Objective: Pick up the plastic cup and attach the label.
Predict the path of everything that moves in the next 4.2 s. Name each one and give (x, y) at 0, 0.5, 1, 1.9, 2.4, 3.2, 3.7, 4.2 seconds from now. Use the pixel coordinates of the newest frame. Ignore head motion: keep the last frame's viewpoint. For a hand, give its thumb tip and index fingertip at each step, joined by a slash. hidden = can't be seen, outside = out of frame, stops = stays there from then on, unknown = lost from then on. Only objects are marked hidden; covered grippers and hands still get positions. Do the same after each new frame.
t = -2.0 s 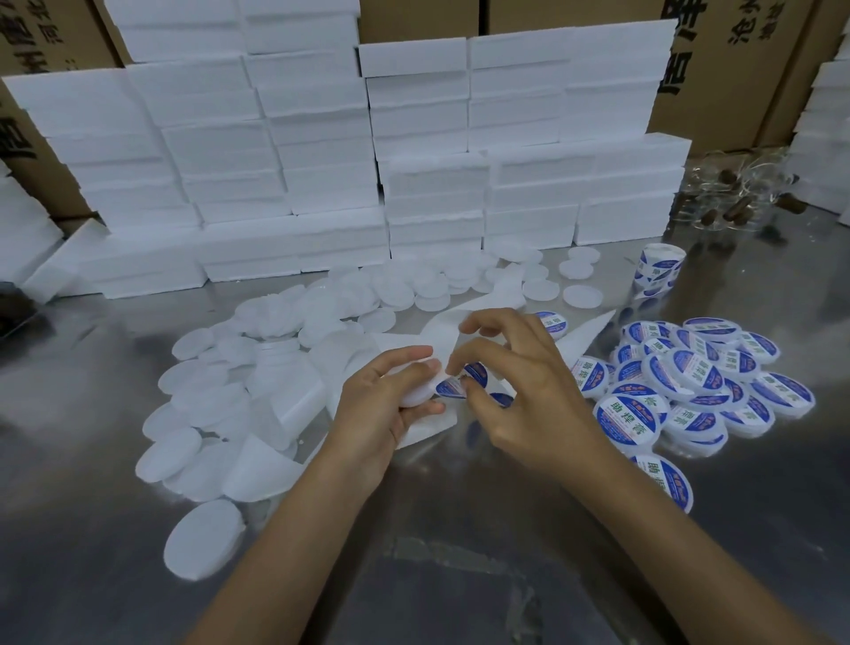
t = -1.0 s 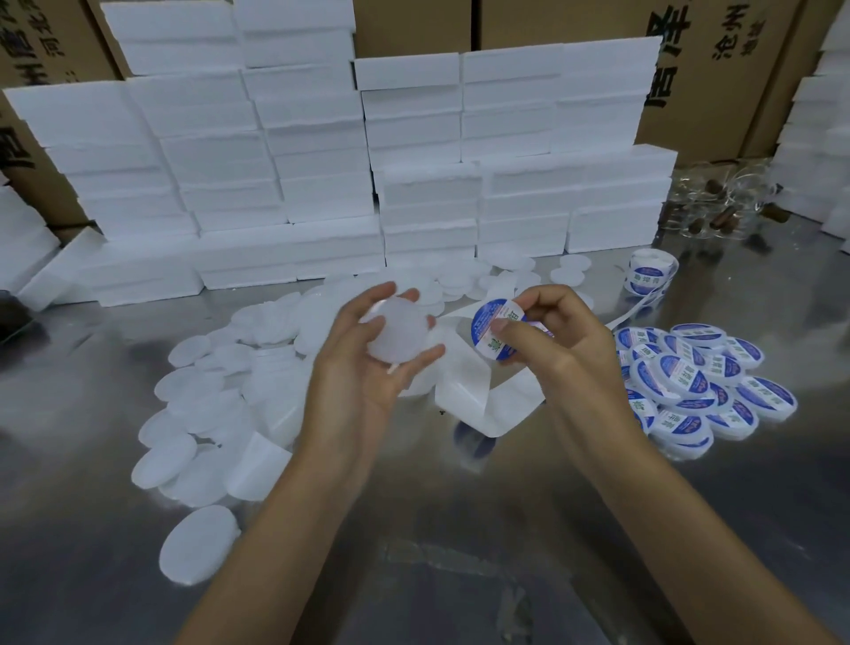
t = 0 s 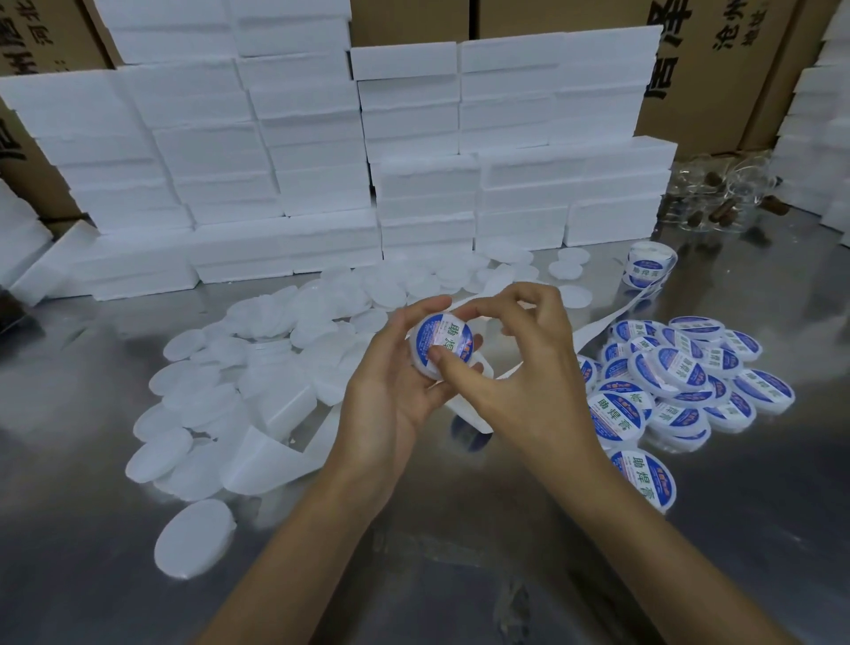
small round white plastic cup: (441, 346) (457, 357) (452, 358) (430, 367) (503, 313) hidden hidden hidden
round blue and white label: (444, 343) (458, 354) (452, 355) (430, 364) (503, 312) hidden hidden hidden
left hand: (413, 317)/(448, 306) (423, 318)/(469, 318) (426, 323)/(466, 321) (401, 329)/(438, 331) (453, 360)/(447, 306) (400, 369)/(414, 346) (389, 363)/(403, 348) (386, 364)/(405, 351)
right hand: (434, 352)/(456, 306) (438, 345)/(468, 352) (424, 364)/(463, 352) (430, 356)/(422, 336) (519, 303)/(512, 288) (636, 312)/(628, 303) (426, 289)/(432, 278) (430, 278)/(430, 279)

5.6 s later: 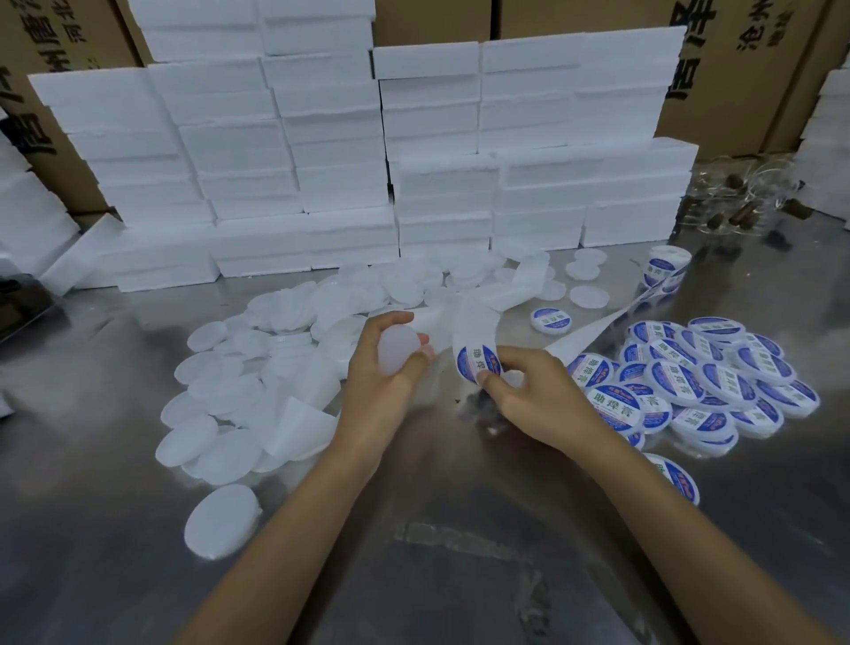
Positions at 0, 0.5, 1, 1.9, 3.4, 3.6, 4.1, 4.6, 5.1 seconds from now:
small round white plastic cup: (398, 348) (397, 356) (399, 358) (390, 349) (452, 344) (439, 343) (468, 354) (456, 339) (459, 337)
round blue and white label: (478, 363) (457, 377) (457, 385) (470, 339) (453, 342) (440, 341) (470, 353) (456, 338) (459, 336)
long white label backing strip: (474, 335) (448, 373) (445, 374) (455, 379) (496, 374) stops
left hand: (431, 345)/(416, 314) (433, 362)/(412, 331) (437, 355)/(410, 325) (407, 327)/(409, 323) (412, 312)/(457, 306) (394, 311)/(444, 310) (421, 318)/(477, 317) (460, 343)/(464, 302) (464, 344)/(440, 308)
right hand: (481, 369)/(475, 381) (460, 382)/(455, 343) (455, 389)/(435, 360) (472, 346)/(476, 328) (445, 352)/(462, 324) (437, 352)/(499, 275) (448, 338)/(471, 345) (499, 313)/(482, 307) (489, 321)/(475, 364)

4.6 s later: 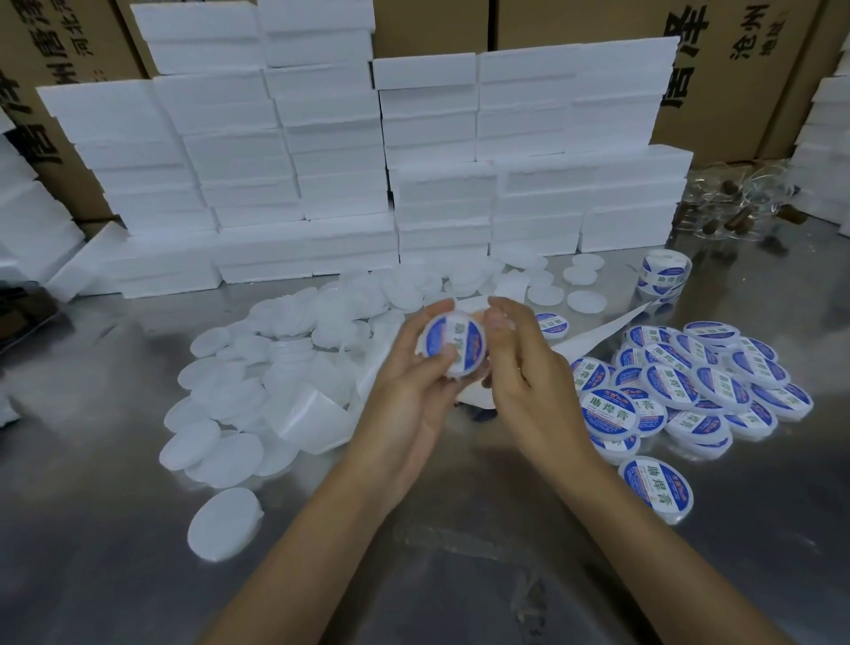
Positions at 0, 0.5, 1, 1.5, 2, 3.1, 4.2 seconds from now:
small round white plastic cup: (453, 344) (457, 343) (449, 362) (478, 337) hidden hidden hidden
round blue and white label: (453, 343) (457, 341) (449, 361) (478, 336) hidden hidden hidden
long white label backing strip: (475, 395) (475, 395) (475, 395) (475, 395) (475, 395) (493, 381) (488, 354)
left hand: (457, 348)/(461, 309) (461, 349)/(437, 314) (450, 341)/(437, 334) (464, 361)/(453, 311) (407, 359)/(422, 339) (396, 328)/(393, 333) (446, 371)/(477, 338)
right hand: (495, 319)/(479, 313) (485, 327)/(472, 369) (446, 346)/(470, 383) (496, 321)/(511, 373) (663, 338)/(690, 378) (508, 339)/(525, 374) (474, 382)/(466, 372)

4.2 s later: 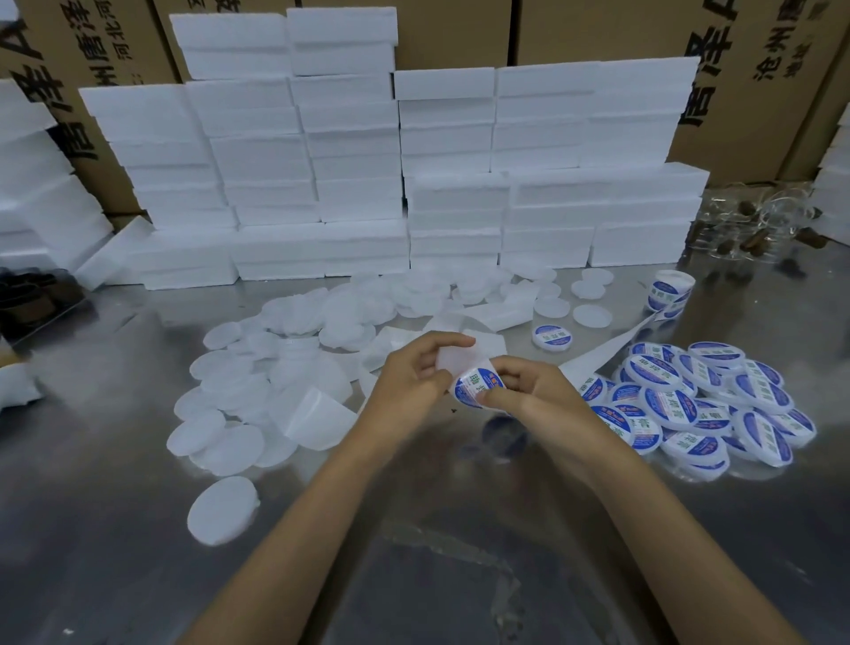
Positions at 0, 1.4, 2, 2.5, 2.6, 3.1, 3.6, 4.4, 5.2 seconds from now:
small round white plastic cup: (453, 358) (434, 351) (472, 349) (476, 347) (475, 344) (484, 346) (493, 362) (462, 365) (470, 371)
round blue and white label: (478, 387) (504, 333) (477, 349) (479, 345) (476, 343) (485, 345) (493, 361) (463, 363) (470, 370)
long white label backing strip: (483, 362) (489, 408) (487, 398) stops
left hand: (444, 376)/(476, 346) (422, 359)/(444, 326) (455, 346)/(468, 317) (453, 342)/(468, 314) (451, 341)/(466, 312) (461, 350)/(476, 318) (483, 372)/(487, 334) (462, 349)/(451, 338) (484, 379)/(455, 349)
right hand: (471, 389)/(463, 379) (507, 337)/(517, 319) (475, 344)/(490, 334) (478, 340)/(494, 329) (475, 339)/(491, 323) (453, 350)/(480, 342) (515, 322)/(527, 387) (463, 376)/(463, 330) (488, 340)/(471, 339)

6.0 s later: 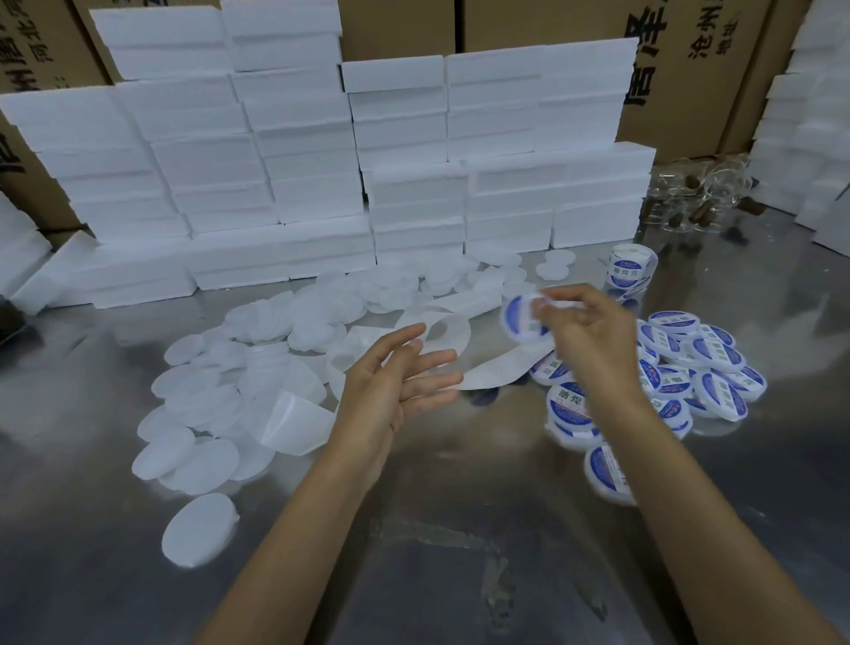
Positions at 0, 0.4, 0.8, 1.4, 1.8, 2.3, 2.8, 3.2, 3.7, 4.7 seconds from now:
small round white plastic cup: hidden hidden hidden hidden hidden (344, 338) (321, 347) (381, 345) (335, 347) (362, 359)
long white label backing strip: (491, 374) (491, 374) (491, 374) (410, 335) (408, 326) (410, 357) (432, 345) (440, 364) (408, 377) (407, 371)
left hand: (415, 339)/(429, 325) (399, 362)/(417, 358) (401, 357)/(419, 355) (279, 343)/(290, 331) (273, 342)/(283, 327) (342, 326)/(352, 303) (326, 340)/(323, 311) (424, 346)/(392, 316) (379, 342)/(338, 313) (397, 362)/(365, 332)
right hand: (533, 300)/(538, 294) (653, 330)/(644, 335) (505, 321)/(497, 321) (307, 333)/(312, 346) (319, 301)/(311, 309) (376, 341)/(369, 339) (427, 365)/(427, 367) (425, 368)/(415, 363) (429, 392)/(421, 391) (428, 383)/(412, 373)

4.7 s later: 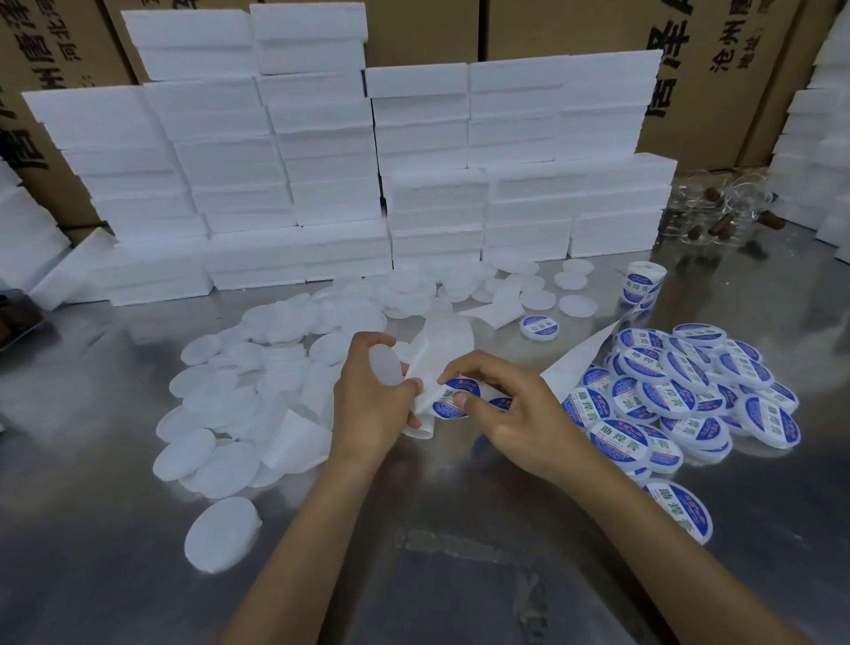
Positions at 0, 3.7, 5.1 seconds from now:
small round white plastic cup: (385, 364) (485, 358) (619, 331)
round blue and white label: (456, 398) (485, 356) (619, 328)
long white label backing strip: (433, 379) (498, 420) (498, 420)
left hand: (420, 369)/(389, 338) (473, 347)/(492, 344) (491, 385)/(486, 332)
right hand: (455, 392)/(440, 381) (486, 341)/(475, 318) (633, 321)/(629, 298)

